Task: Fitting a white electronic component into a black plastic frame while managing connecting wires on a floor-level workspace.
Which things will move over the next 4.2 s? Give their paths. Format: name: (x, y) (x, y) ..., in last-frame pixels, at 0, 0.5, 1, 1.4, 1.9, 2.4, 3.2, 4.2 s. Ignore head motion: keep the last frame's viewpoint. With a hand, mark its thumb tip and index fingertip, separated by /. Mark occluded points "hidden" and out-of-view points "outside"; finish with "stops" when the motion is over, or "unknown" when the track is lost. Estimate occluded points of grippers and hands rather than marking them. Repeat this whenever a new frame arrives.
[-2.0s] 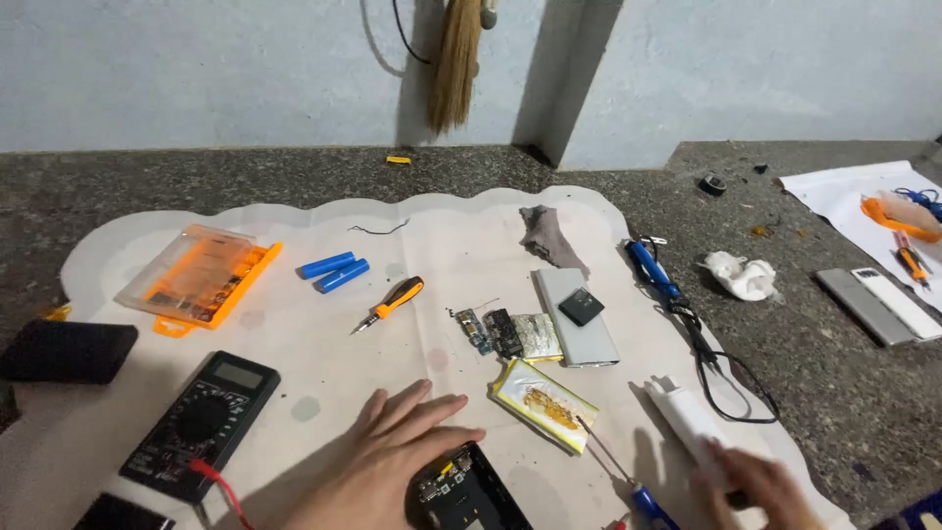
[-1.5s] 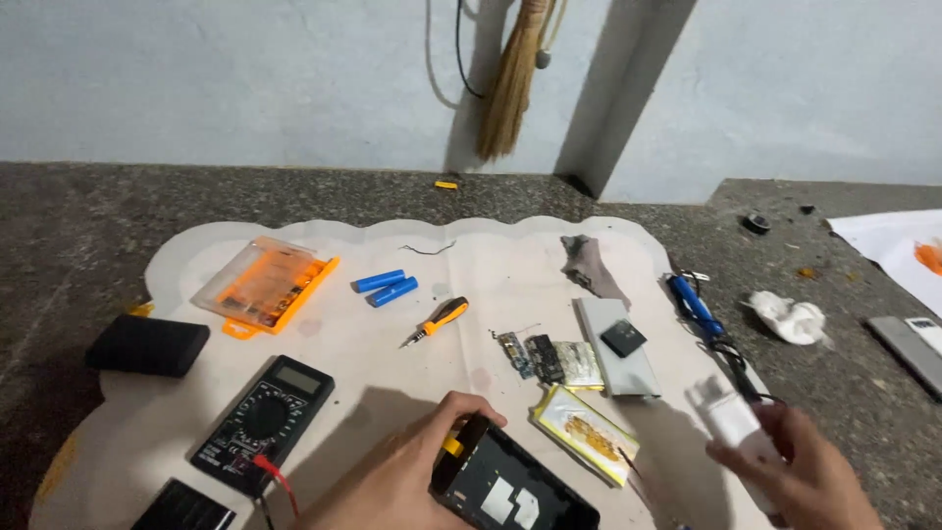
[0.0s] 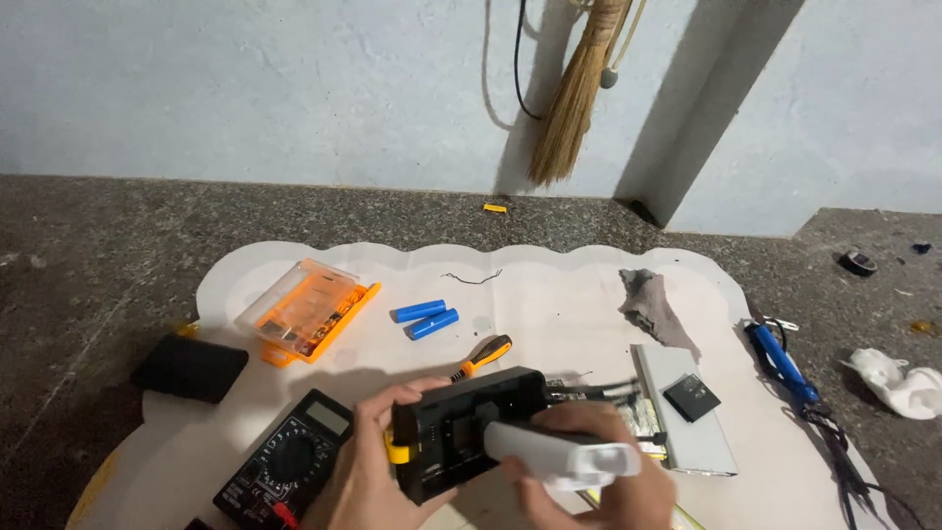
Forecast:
white cleaning brush tool: (556, 453) (517, 487) (530, 460) (529, 443) (580, 393) (563, 420) (512, 465) (546, 443)
black power bank casing with attached cables: (468, 431) (477, 436) (472, 432) (479, 434) (477, 444) (466, 449) (464, 456) (493, 491)
left hand: (465, 484)/(421, 396) (496, 507)/(430, 425) (466, 510)/(430, 421) (485, 498)/(442, 424) (491, 506)/(424, 398) (493, 504)/(421, 405) (471, 529)/(453, 409) outside/(467, 419)
right hand: (509, 462)/(547, 422) (468, 502)/(512, 452) (491, 475)/(512, 436) (492, 462)/(523, 419) (581, 385)/(575, 376) (521, 440)/(574, 411) (490, 490)/(535, 425) (516, 491)/(536, 420)

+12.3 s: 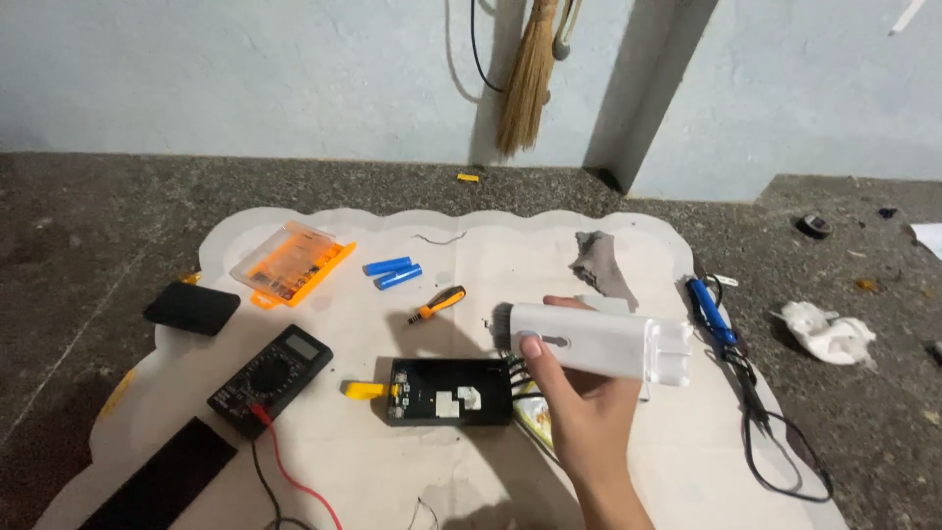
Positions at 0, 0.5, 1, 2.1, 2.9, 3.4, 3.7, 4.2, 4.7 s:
white cleaning brush tool: (593, 342) (623, 339) (577, 343) (465, 342) (493, 335) (473, 349) (478, 345) (460, 345) (482, 340)
black power bank casing with attached cables: (449, 392) (449, 392) (449, 392) (462, 353) (450, 349) (459, 351) (459, 351) (461, 351) (456, 346)
right hand: (530, 340)/(551, 310) (557, 336)/(579, 304) (517, 352)/(539, 310) (444, 364)/(461, 343) (458, 360)/(474, 346) (448, 375)/(460, 357) (454, 372)/(469, 361) (444, 370)/(455, 353) (462, 368)/(473, 338)

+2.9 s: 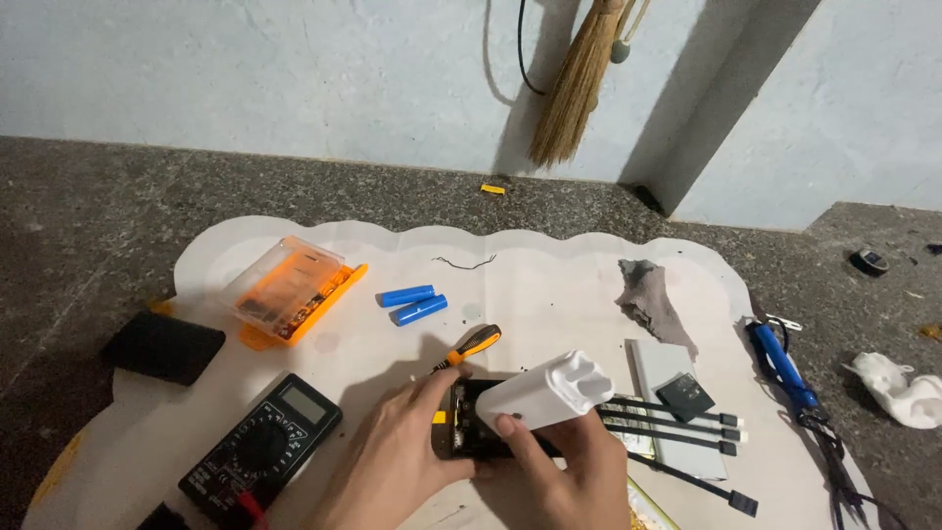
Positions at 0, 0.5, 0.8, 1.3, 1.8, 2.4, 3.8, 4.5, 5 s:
white cleaning brush tool: (543, 395) (519, 413) (525, 408) (509, 414) (534, 406) (530, 411) (561, 414) stops
black power bank casing with attached cables: (500, 423) (510, 425) (510, 425) (515, 427) (509, 421) (508, 423) (521, 416) (521, 428) (526, 416)
left hand: (476, 467)/(468, 370) (472, 471)/(469, 375) (471, 470)/(469, 375) (471, 469)/(462, 377) (477, 472)/(462, 375) (481, 470)/(462, 370) (512, 477)/(478, 389) (515, 485)/(484, 397) (498, 486)/(476, 394)
right hand: (501, 428)/(517, 406) (490, 449)/(501, 420) (498, 444)/(512, 426) (493, 449)/(500, 421) (512, 444)/(522, 401) (518, 451)/(528, 411) (516, 430)/(542, 445) (516, 435)/(528, 405) (510, 430)/(532, 431)

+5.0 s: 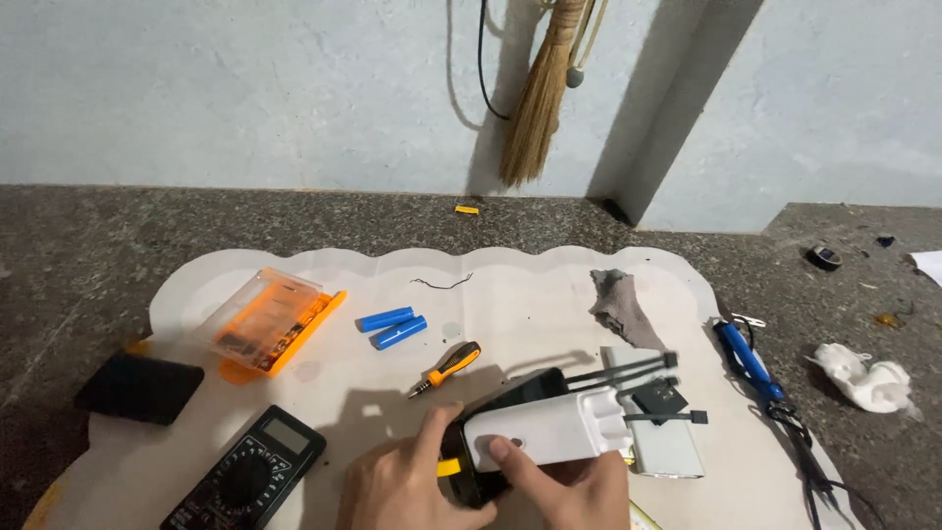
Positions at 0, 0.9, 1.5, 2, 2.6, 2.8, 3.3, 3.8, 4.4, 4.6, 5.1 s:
white cleaning brush tool: (545, 430) (536, 429) (503, 465) (507, 460) (505, 461) (499, 473) (492, 468) (628, 391) (644, 395) (631, 395) (641, 395)
black power bank casing with attached cables: (505, 430) (498, 454) (481, 475) (483, 473) (482, 473) (482, 476) (475, 465) (480, 456) (478, 454) (480, 456) (493, 461)
left hand: (484, 502)/(459, 412) (483, 505)/(469, 405) outside/(455, 424) outside/(451, 425) (452, 529)/(446, 429) (450, 529)/(455, 425) (440, 520)/(443, 413) (439, 519)/(433, 413) (433, 503)/(435, 410) (435, 509)/(434, 413) (452, 513)/(450, 413)
right hand: (491, 445)/(514, 445) (488, 459)/(508, 437) (465, 505)/(480, 452) (464, 503)/(479, 456) (468, 506)/(489, 453) (471, 509)/(494, 466) (465, 502)/(491, 457) (582, 395)/(598, 385) (611, 394)/(625, 369) (600, 397)/(617, 369) (607, 398)/(625, 372)

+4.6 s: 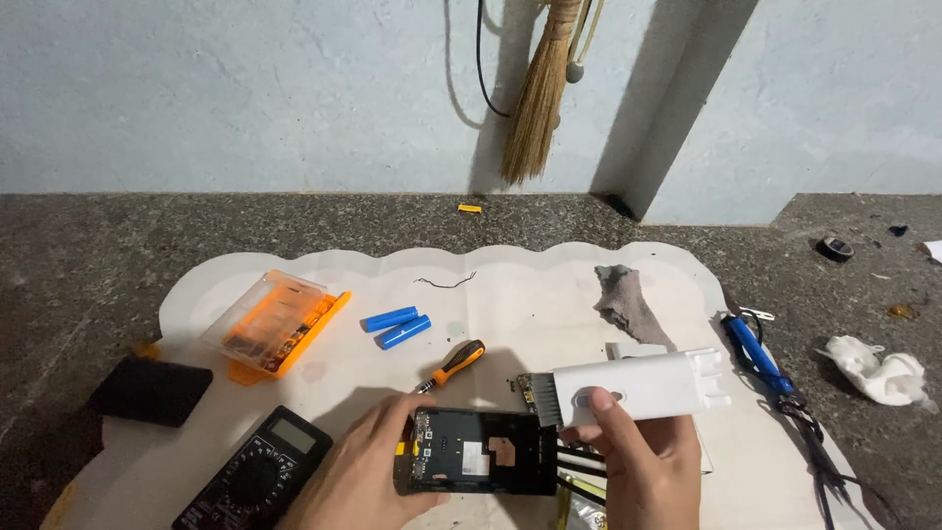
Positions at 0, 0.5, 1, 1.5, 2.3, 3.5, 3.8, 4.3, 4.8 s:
white cleaning brush tool: (631, 389) (641, 388) (698, 415) (625, 434) (605, 417) (566, 448) (625, 410) (516, 417) (488, 408)
black power bank casing with attached cables: (483, 452) (495, 457) (491, 421) (467, 395) (488, 457) (482, 506) (476, 503) (450, 486) (470, 500)
left hand: (439, 505)/(436, 410) (455, 509)/(452, 411) (461, 481)/(432, 389) (467, 459)/(396, 381) (455, 461)/(444, 423) (493, 500)/(494, 493) (482, 480)/(484, 475) (450, 442)/(451, 432) (460, 446)/(478, 454)
right hand: (600, 391)/(618, 362) (607, 391)/(625, 365) (634, 405)/(656, 369) (569, 429)/(557, 390) (559, 432)/(524, 374) (525, 489)/(480, 441) (588, 413)/(547, 378) (511, 434)/(542, 380) (490, 452)/(495, 456)

